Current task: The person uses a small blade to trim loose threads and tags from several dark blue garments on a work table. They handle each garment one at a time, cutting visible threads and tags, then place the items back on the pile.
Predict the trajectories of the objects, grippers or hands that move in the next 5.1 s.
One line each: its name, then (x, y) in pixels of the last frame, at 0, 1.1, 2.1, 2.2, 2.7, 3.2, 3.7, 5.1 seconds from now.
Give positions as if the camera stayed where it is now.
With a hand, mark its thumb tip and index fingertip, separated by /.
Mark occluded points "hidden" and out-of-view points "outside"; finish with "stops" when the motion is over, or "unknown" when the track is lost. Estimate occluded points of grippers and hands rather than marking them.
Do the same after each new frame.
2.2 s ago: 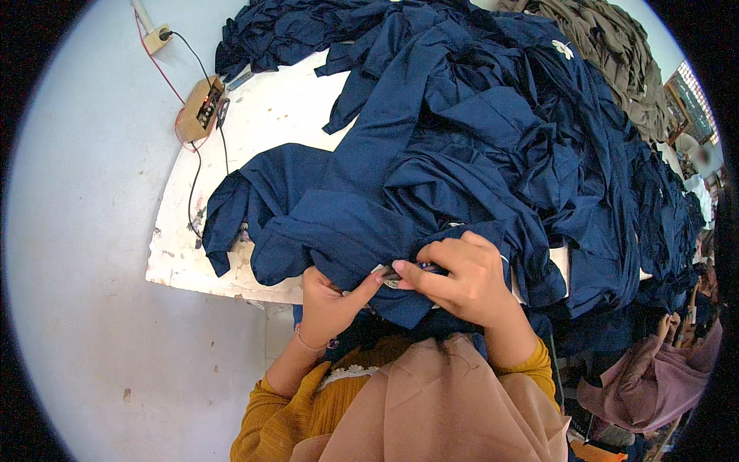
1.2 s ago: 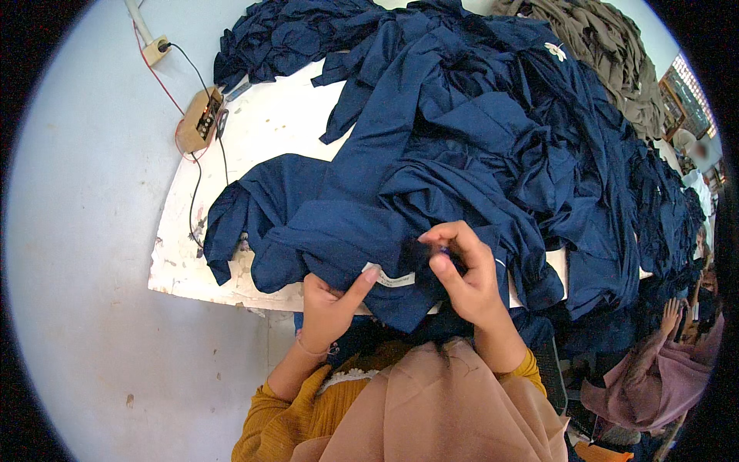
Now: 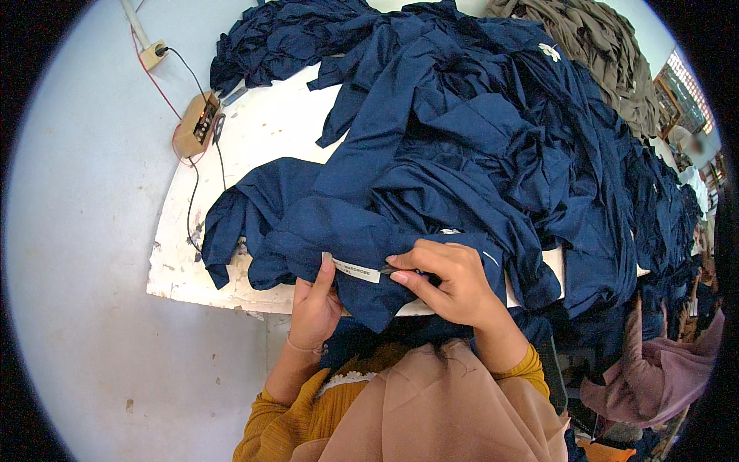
navy shirt with white flower embroidery: (352, 231) (366, 216) (361, 222) (359, 224) (359, 223) (358, 223) (363, 226) (340, 208)
small thread snips: (404, 273) (477, 219) (420, 317) (439, 341) (393, 264) (462, 231) (419, 274) (455, 191)
left hand: (325, 257)/(329, 233) (405, 260)/(406, 230) (349, 246)/(337, 262) (348, 246)/(328, 266) (356, 250)/(340, 270) (341, 254)/(331, 243) (354, 274)/(346, 256) (118, 247)/(124, 236)
right hand: (395, 276)/(396, 266) (445, 221)/(448, 188) (398, 298)/(395, 288) (410, 330)/(404, 315) (396, 278)/(402, 259) (433, 251)/(435, 217) (396, 278)/(397, 260) (454, 200)/(446, 171)

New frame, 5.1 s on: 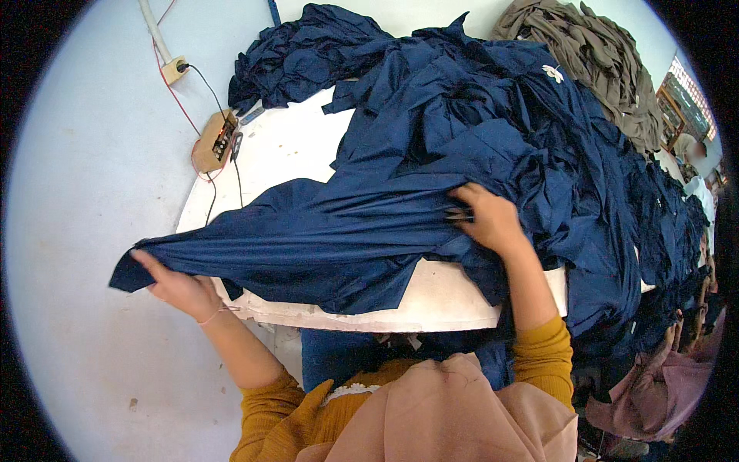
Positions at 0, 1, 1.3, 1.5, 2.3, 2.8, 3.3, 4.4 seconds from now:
navy shirt with white flower embroidery: (352, 229) (363, 237) (363, 238) (361, 240) (373, 229) (370, 229) (368, 234) (368, 239)
small thread snips: (462, 214) (443, 224) (419, 239) (440, 216) (424, 300) (435, 278) (507, 225) (584, 205)
left hand: (139, 251)/(144, 242) (149, 247)/(156, 235) (154, 237)/(158, 216) (173, 226)/(167, 220) (400, 288)/(369, 268) (409, 305)/(380, 273) (404, 305)/(373, 268) (239, 220)/(231, 211)
right hand: (460, 223)/(454, 195) (443, 237)/(429, 219) (411, 246)/(400, 228) (422, 233)/(424, 226) (408, 285)/(396, 268) (401, 275)/(400, 277) (484, 208)/(494, 176) (562, 199)/(564, 194)

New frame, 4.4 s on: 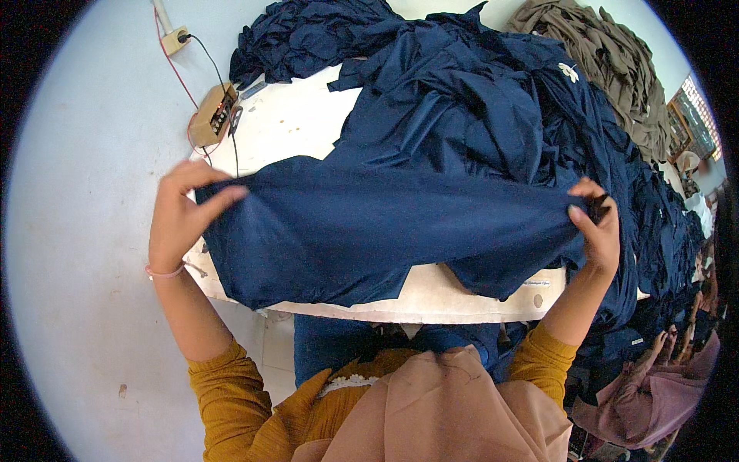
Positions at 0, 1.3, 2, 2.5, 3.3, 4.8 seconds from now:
navy shirt with white flower embroidery: (375, 225) (374, 232) (357, 225) (360, 232) (362, 234) (365, 238)
small thread snips: (596, 209) (531, 262) (370, 274) (350, 287) (375, 306) (408, 286)
left hand: (235, 198)/(227, 189) (310, 223)/(327, 244) (300, 262)/(309, 245) (314, 275)/(322, 257) (342, 283)/(358, 277) (360, 278)/(365, 278)
right hand: (574, 200)/(576, 195) (514, 272)/(513, 241) (358, 291)/(353, 253) (359, 299)/(342, 285) (375, 310)/(371, 280) (400, 298)/(407, 278)

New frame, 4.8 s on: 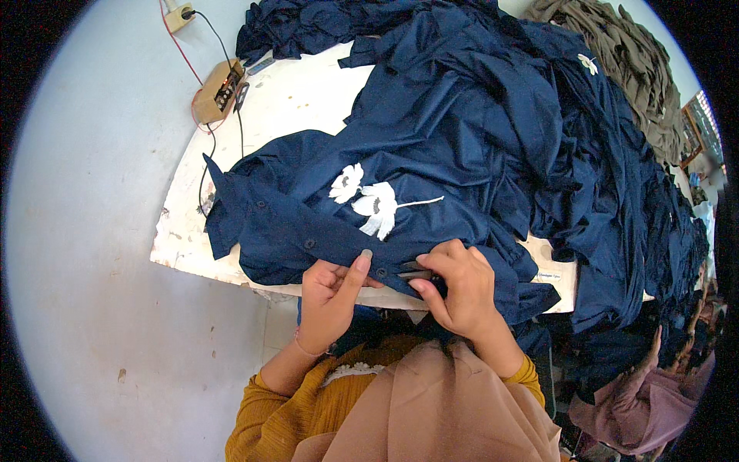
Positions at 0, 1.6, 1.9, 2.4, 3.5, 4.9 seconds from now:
small thread snips: (419, 271) (417, 277) (410, 275) (414, 274) (438, 221) (449, 230)
left hand: (369, 262)/(374, 261) (379, 258)/(378, 277) (381, 255)/(378, 271) (383, 256)/(379, 270) (401, 268)/(403, 268) (406, 297)/(411, 274)
right hand: (410, 284)/(418, 263) (418, 293)/(423, 274) (412, 288)/(415, 267) (415, 287)/(418, 269) (420, 225)/(430, 215) (435, 235)/(445, 214)

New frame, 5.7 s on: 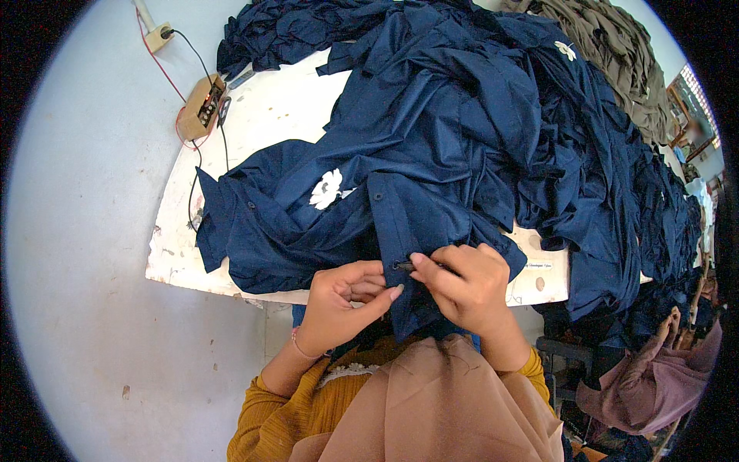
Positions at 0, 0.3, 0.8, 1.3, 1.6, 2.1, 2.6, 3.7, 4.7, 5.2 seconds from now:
small thread snips: (410, 267) (424, 308) (437, 270) (405, 259) (401, 262) (400, 264) (408, 263) (408, 275) (432, 269) (397, 304)
left hand: (393, 293)/(394, 269) (375, 266)/(356, 230) (373, 281)/(378, 268) (382, 275)/(384, 262) (381, 275)/(383, 262) (383, 274)/(383, 260) (384, 276)/(386, 262) (374, 279)/(380, 269) (375, 269)/(374, 266) (358, 248)/(354, 248)
right hand: (413, 284)/(412, 264) (411, 330)/(401, 310) (406, 270)/(407, 264) (403, 274)/(407, 249) (404, 276)/(408, 252) (403, 277)/(407, 256) (406, 273)/(408, 253) (403, 290)/(401, 267) (408, 290)/(416, 261) (396, 292)/(383, 275)

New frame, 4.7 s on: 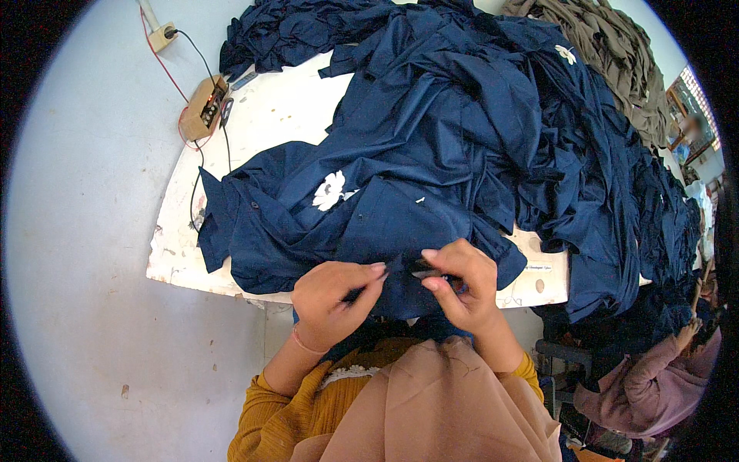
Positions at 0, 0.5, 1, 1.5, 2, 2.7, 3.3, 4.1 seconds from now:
small thread snips: (433, 270) (397, 305) (457, 268) (571, 234) (475, 242) (560, 220) (493, 215) (448, 259)
left hand: (377, 270)/(375, 267) (359, 249)/(356, 249) (368, 243)/(360, 242) (360, 239)/(353, 238) (387, 277)/(377, 250) (257, 254)/(234, 251) (419, 242)/(418, 236) (394, 255)/(397, 249)
right hand: (409, 291)/(417, 262) (397, 293)/(384, 276) (429, 262)/(428, 260) (553, 209)/(571, 195) (433, 230)/(445, 242) (538, 193)/(537, 214) (470, 195)/(478, 211) (424, 248)/(428, 225)

